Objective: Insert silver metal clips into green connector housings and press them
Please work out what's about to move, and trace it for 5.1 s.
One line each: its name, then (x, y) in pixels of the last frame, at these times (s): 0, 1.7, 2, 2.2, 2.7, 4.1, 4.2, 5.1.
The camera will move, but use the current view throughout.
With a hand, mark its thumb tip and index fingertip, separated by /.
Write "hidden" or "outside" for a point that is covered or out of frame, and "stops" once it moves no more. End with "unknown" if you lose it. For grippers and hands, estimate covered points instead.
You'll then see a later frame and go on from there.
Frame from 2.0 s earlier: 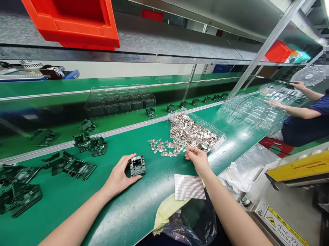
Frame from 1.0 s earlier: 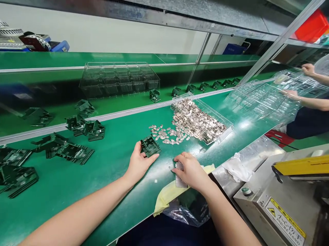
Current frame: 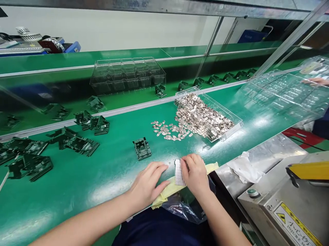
green connector housing: (142, 148) (142, 148) (142, 148) (142, 148) (142, 148) (157, 160) (165, 169) (174, 185)
silver gridded sheet: (182, 172) (187, 183) (187, 179) (185, 177) (187, 162) stops
right hand: (183, 161)/(181, 163) (179, 164)/(177, 167) (178, 162)/(176, 165) (177, 159)/(175, 162) (178, 164)/(171, 169) (180, 177)/(180, 179) (181, 179)/(180, 182) (177, 186)/(182, 187)

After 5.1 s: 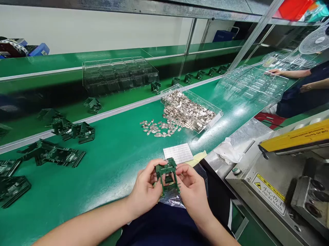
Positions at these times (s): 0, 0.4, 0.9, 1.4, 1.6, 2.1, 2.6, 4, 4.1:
green connector housing: (168, 176) (179, 185) (180, 142) (191, 154) (190, 158) (193, 157) (186, 151) hidden hidden
silver gridded sheet: (178, 154) (178, 154) (181, 157) (190, 171) (189, 175) (190, 173) (191, 166) (187, 163) (187, 163)
left hand: (166, 176)/(166, 166) (176, 183)/(177, 173) (177, 148)/(180, 138) (186, 157)/(190, 148) (185, 161)/(188, 151) (187, 160)/(191, 150) (186, 154)/(185, 145) outside outside
right hand: (171, 176)/(175, 177) (180, 187)/(188, 185) (199, 178)/(197, 178) (188, 180)/(182, 183) (186, 184)/(180, 188) (179, 181)/(179, 184) (188, 186)/(186, 184) unknown

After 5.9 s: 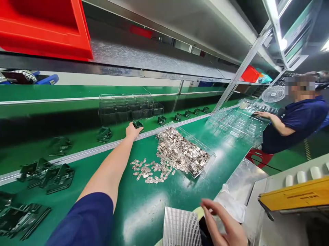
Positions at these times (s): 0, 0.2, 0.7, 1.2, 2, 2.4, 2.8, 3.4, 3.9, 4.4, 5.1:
green connector housing: (137, 124) (145, 125) stops
green connector housing: (104, 134) (104, 134) (113, 143) (108, 200) outside outside outside (190, 218) (193, 216) (191, 201) outside
silver gridded sheet: (182, 228) (182, 228) (182, 228) (182, 228) (182, 228) (182, 228) (182, 228) outside (196, 242) (195, 228) (186, 220)
left hand: (144, 127)/(136, 121) (132, 128)/(124, 119) (111, 141)/(112, 140) (104, 215)/(95, 180) outside/(149, 232) outside/(149, 239) outside (185, 225)/(189, 210) (184, 221)/(191, 207) (185, 208)/(189, 195) outside/(183, 233)

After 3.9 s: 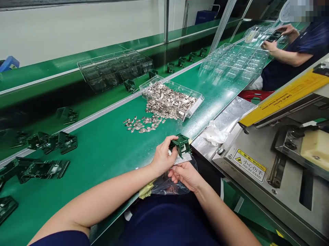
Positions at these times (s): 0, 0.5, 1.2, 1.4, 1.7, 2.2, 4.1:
green connector housing: hidden hidden outside outside outside outside (115, 90)
green connector housing: (181, 145) (179, 136) (172, 162) (174, 164) (192, 173) hidden hidden
silver gridded sheet: (182, 158) (181, 151) (174, 148) stops
left hand: (173, 149)/(178, 139) (174, 141)/(176, 132) (168, 164)/(168, 153) (168, 166)/(169, 156) (190, 173)/(193, 162) outside (120, 88)/(107, 85)
right hand: (170, 167)/(170, 172) (174, 169)/(172, 171) (171, 161)/(172, 164) (171, 162)/(176, 164) (198, 190)/(207, 157) unknown

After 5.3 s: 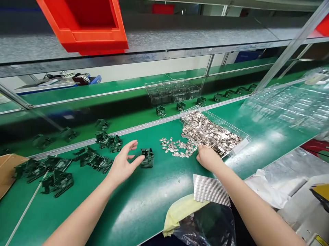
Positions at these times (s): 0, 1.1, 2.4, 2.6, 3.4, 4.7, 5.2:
green connector housing: (147, 158) (192, 200) (197, 213) (201, 218) (219, 188) (218, 182) (208, 183)
silver gridded sheet: (211, 190) (211, 190) (211, 190) (211, 190) (223, 206) (219, 199) (213, 189)
left hand: (145, 156)/(139, 142) (195, 208)/(190, 185) (196, 212)/(194, 196) (199, 215)/(197, 199) (208, 187)/(215, 178) (207, 181)/(215, 173) (208, 183)/(203, 171)
right hand: (199, 154)/(198, 152) (202, 209)/(198, 209) (197, 211)/(204, 220) (205, 219)/(209, 226) (211, 216)/(204, 222) (200, 211)/(201, 217) (227, 219)/(222, 218)

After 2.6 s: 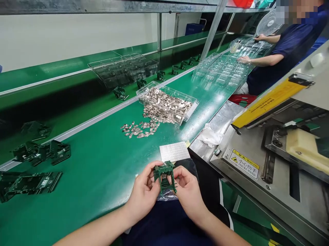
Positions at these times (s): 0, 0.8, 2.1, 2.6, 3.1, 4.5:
green connector housing: (166, 177) (177, 148) (178, 145) (170, 149) (177, 164) (216, 186)
silver gridded sheet: (174, 152) (184, 160) (181, 156) (176, 151) stops
left hand: (164, 176)/(161, 164) (171, 151)/(175, 141) (170, 146)/(175, 137) (169, 148)/(165, 140) (172, 163)/(170, 150) (222, 187)/(225, 169)
right hand: (168, 176)/(173, 180) (175, 171)/(172, 178) (170, 172)/(172, 176) (186, 168)/(183, 168) (176, 162)/(176, 162) (229, 209)/(244, 176)

